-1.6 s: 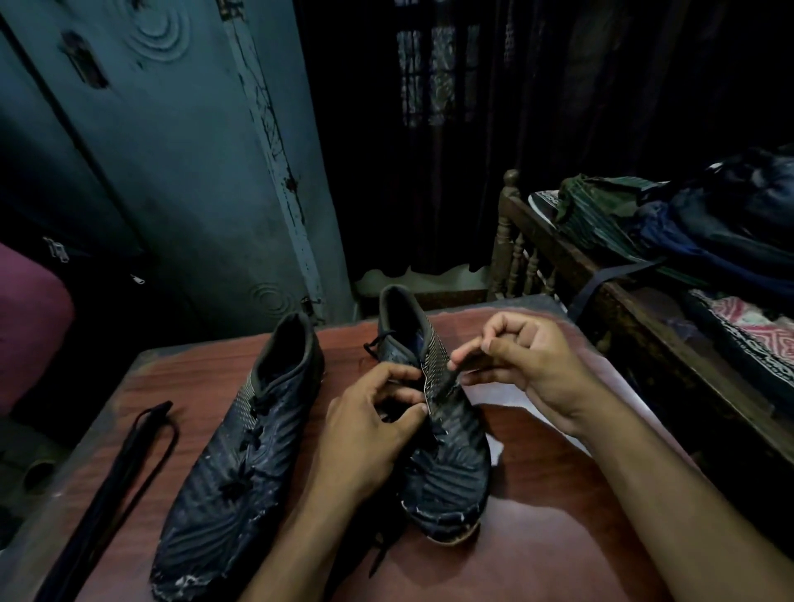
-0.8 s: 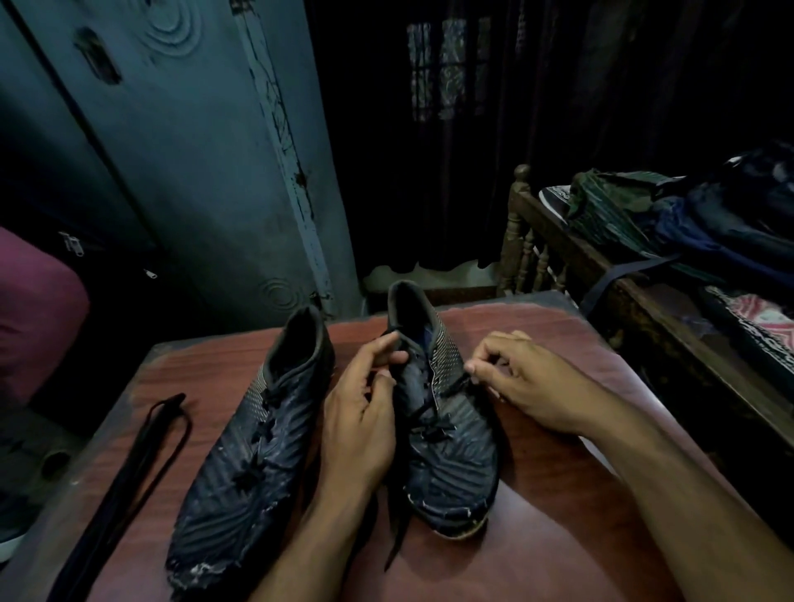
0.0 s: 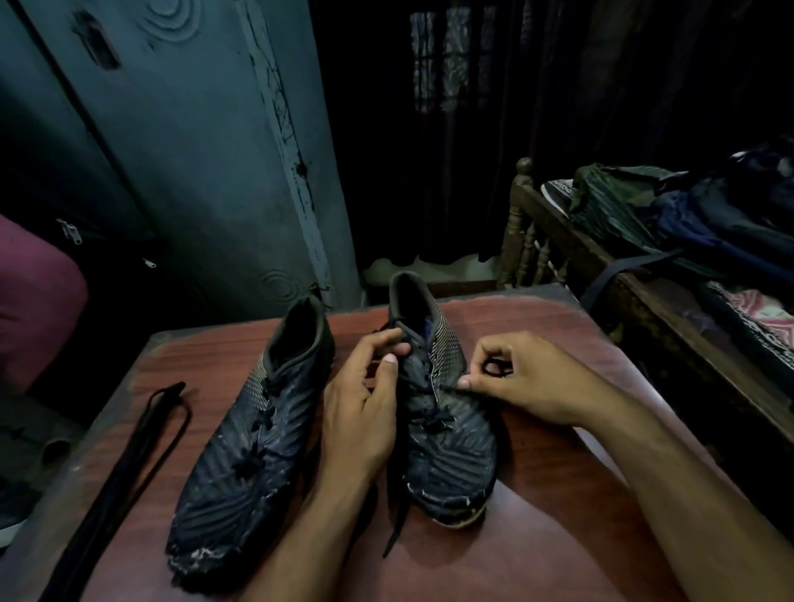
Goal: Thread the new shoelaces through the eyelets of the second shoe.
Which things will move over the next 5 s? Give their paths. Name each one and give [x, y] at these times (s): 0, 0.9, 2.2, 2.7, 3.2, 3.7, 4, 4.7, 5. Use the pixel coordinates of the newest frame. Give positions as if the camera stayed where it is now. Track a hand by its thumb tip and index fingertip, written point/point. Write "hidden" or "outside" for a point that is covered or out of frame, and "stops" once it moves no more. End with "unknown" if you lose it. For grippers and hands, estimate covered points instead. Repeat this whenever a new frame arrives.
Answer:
worn black shoe: [440, 407] [441, 404] [449, 398] [451, 411] [469, 397] stops
black shoelace: [486, 371] [479, 374] [477, 362] [442, 363] [487, 327] [435, 364] [475, 328] [441, 363] [449, 368]
left hand: [386, 353]/[401, 329] [406, 386]/[416, 330] [402, 382]/[409, 336] [417, 364]/[434, 333] [410, 365]/[429, 353] [424, 361]/[430, 364] [413, 357]/[426, 345] [429, 368]/[438, 358] [437, 374]/[448, 366]
right hand: [455, 382]/[474, 382] [447, 391]/[465, 382] [470, 339]/[476, 327] [423, 361]/[417, 330] [539, 308]/[536, 293] [435, 375]/[444, 372] [503, 292]/[508, 317] [447, 367]/[445, 363] [452, 371]/[457, 368]

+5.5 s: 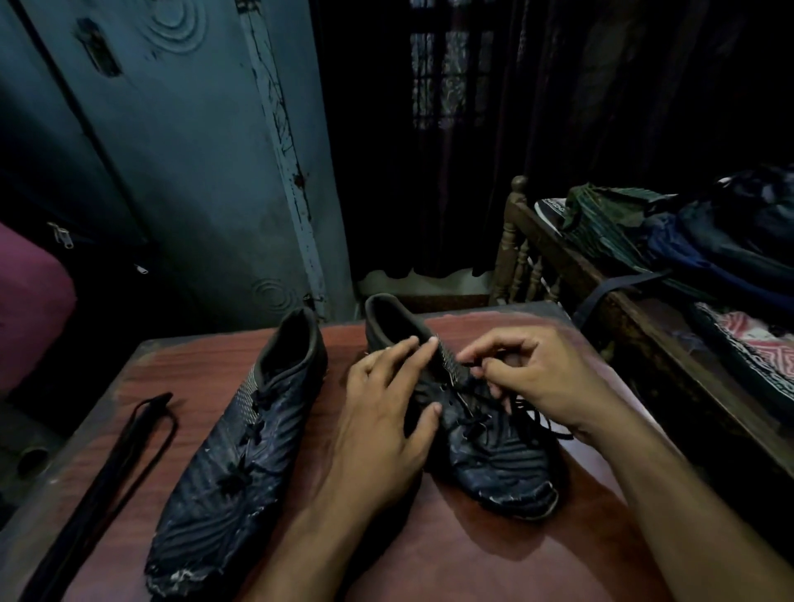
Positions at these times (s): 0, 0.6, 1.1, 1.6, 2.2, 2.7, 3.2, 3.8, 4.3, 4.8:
worn black shoe: [462, 412] [460, 417] [460, 419] [459, 421] [466, 417] [457, 411] [458, 408] [457, 368] [457, 368] [464, 386]
black shoelace: [515, 403] [452, 400] [451, 401] [449, 402] [453, 391] [439, 391] [416, 405] [407, 411] [466, 437] [446, 457]
left hand: [439, 405]/[433, 339] [431, 408]/[425, 385] [431, 406]/[427, 381] [431, 406]/[428, 360] [450, 418]/[446, 388] [427, 391]/[428, 394] [400, 377]/[403, 382] [427, 417]/[439, 404] [459, 460]/[462, 435] [453, 417]/[449, 397]
right hand: [481, 366]/[463, 362] [451, 394]/[453, 398] [451, 401]/[443, 404] [450, 401]/[442, 400] [452, 391]/[448, 396] [447, 386]/[449, 388] [446, 371]/[455, 362] [391, 401]/[387, 387] [458, 429]/[445, 406] [477, 466]/[460, 421]

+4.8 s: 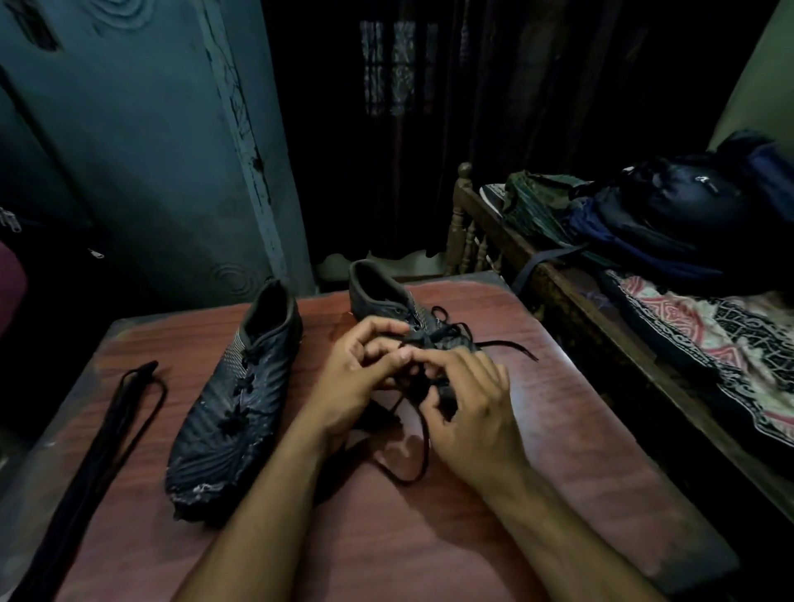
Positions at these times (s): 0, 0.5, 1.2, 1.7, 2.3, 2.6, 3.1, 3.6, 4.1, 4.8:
worn black shoe: [422, 329] [417, 337] [423, 339] [416, 348] [414, 360] [418, 363] [425, 373] [437, 370] [437, 370] [419, 358]
black shoelace: [409, 385] [391, 433] [385, 429] [353, 401] [349, 366] [356, 360] [475, 385] [468, 359] [470, 373] [481, 331]
left hand: [414, 354]/[411, 339] [401, 379]/[407, 407] [405, 356]/[416, 354] [342, 312]/[358, 332] [331, 312]/[351, 329] [362, 312]/[386, 331] [496, 342]/[514, 322] [460, 376]/[441, 389] [394, 409]/[395, 410] [396, 325]/[404, 294]
right hand: [433, 391]/[420, 356] [415, 376]/[418, 363] [404, 403]/[392, 388] [435, 332]/[429, 323] [460, 349]/[460, 348] [452, 382]/[451, 366] [413, 415]/[410, 381] [473, 356]/[491, 310] [521, 328]/[503, 305] [483, 271]/[439, 273]

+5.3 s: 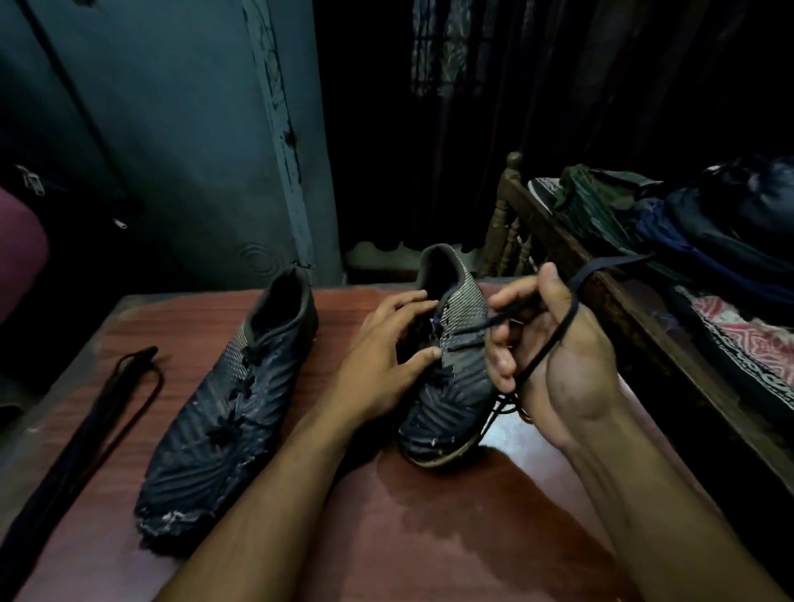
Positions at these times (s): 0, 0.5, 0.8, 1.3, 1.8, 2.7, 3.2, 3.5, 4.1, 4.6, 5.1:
worn black shoe: [452, 360] [453, 354] [455, 353] [464, 358] [467, 362] [468, 364] [471, 367] [464, 362] [455, 361] [456, 362] [452, 384]
black shoelace: [546, 341] [509, 352] [508, 355] [511, 359] [507, 356] [502, 353] [489, 433] [487, 444] [424, 412] [347, 325] [437, 368]
left hand: [438, 351]/[433, 304] [437, 339]/[432, 308] [442, 340]/[438, 307] [451, 345]/[447, 308] [456, 347]/[456, 314] [456, 340]/[454, 323] [443, 338]/[439, 339] [436, 325]/[432, 324] [387, 273]/[379, 255] [330, 266]/[341, 277] [436, 363]/[428, 331]
right hand: [545, 268]/[495, 309] [466, 338]/[482, 323] [476, 335]/[488, 329] [471, 338]/[483, 322] [469, 339]/[480, 319] [456, 334]/[474, 316] [465, 491]/[489, 368] [457, 433]/[486, 384] [457, 450]/[490, 407] [454, 458]/[491, 414] [476, 432]/[495, 430]

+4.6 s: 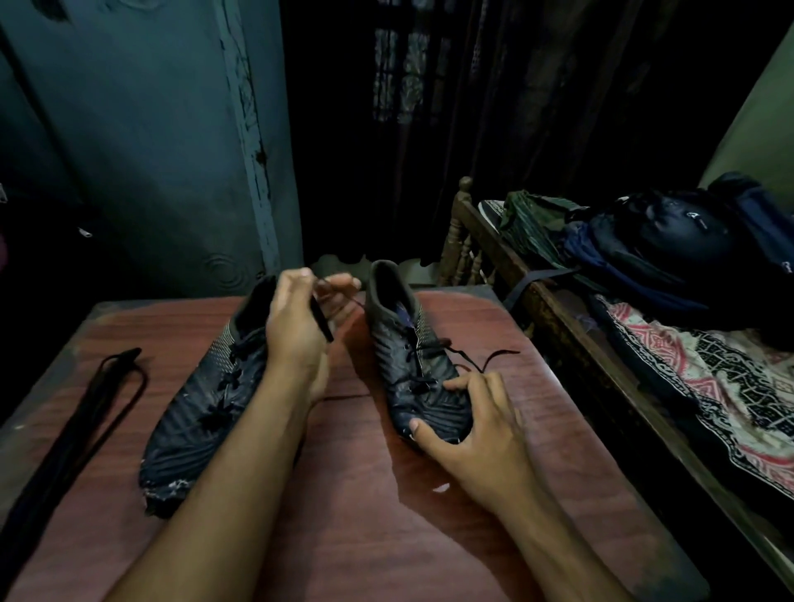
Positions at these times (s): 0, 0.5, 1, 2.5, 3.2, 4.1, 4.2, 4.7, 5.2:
worn black shoe: [416, 354] [413, 372] [408, 375] [410, 387] [400, 380] [401, 383] [403, 381] [411, 387] [404, 448]
black shoelace: [325, 323] [400, 359] [405, 354] [412, 368] [398, 367] [422, 366] [444, 384] [480, 368] [391, 373]
left hand: [310, 273]/[320, 282] [399, 355]/[392, 328] [393, 344]/[393, 329] [374, 311]/[381, 313] [345, 294]/[356, 283] [373, 329]/[388, 317] [369, 328]/[385, 314] [375, 368]/[374, 319] [293, 349]/[298, 302]
right hand: [415, 426]/[444, 393] [432, 404]/[447, 405] [424, 357]/[418, 351] [418, 367]/[422, 360] [416, 358]/[408, 315] [431, 373]/[423, 367] [445, 384]/[464, 395] [449, 298]/[450, 351] [381, 265]/[362, 308]

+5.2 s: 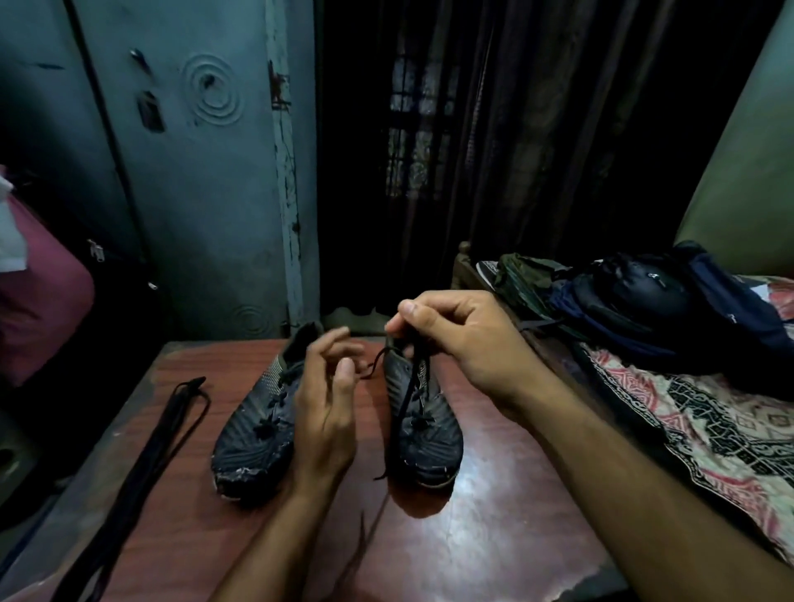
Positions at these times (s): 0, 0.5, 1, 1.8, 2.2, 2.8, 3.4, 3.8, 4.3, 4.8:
worn black shoe: [419, 412] [419, 412] [419, 412] [417, 407] [408, 392] [415, 397] [414, 398] [415, 397] stops
black shoelace: [411, 366] [378, 365] [409, 413] [397, 395] [388, 395] [391, 402] [394, 402] [397, 395] [422, 352] [437, 377]
left hand: [346, 359]/[349, 330] [372, 374]/[375, 369] [361, 392]/[356, 389] [395, 386]/[398, 380] [391, 377]/[393, 362] [392, 389]/[391, 385] [400, 387]/[403, 361] [399, 386]/[401, 357] [394, 394]/[403, 352] [396, 394]/[405, 353]
right hand: [406, 304]/[394, 328] [385, 360]/[381, 354] [449, 417]/[445, 412] [421, 394]/[418, 391] [415, 359]/[412, 352] [409, 380]/[403, 375] [406, 386]/[394, 373] [404, 386]/[407, 384] [440, 329]/[437, 334] [420, 380]/[433, 385]

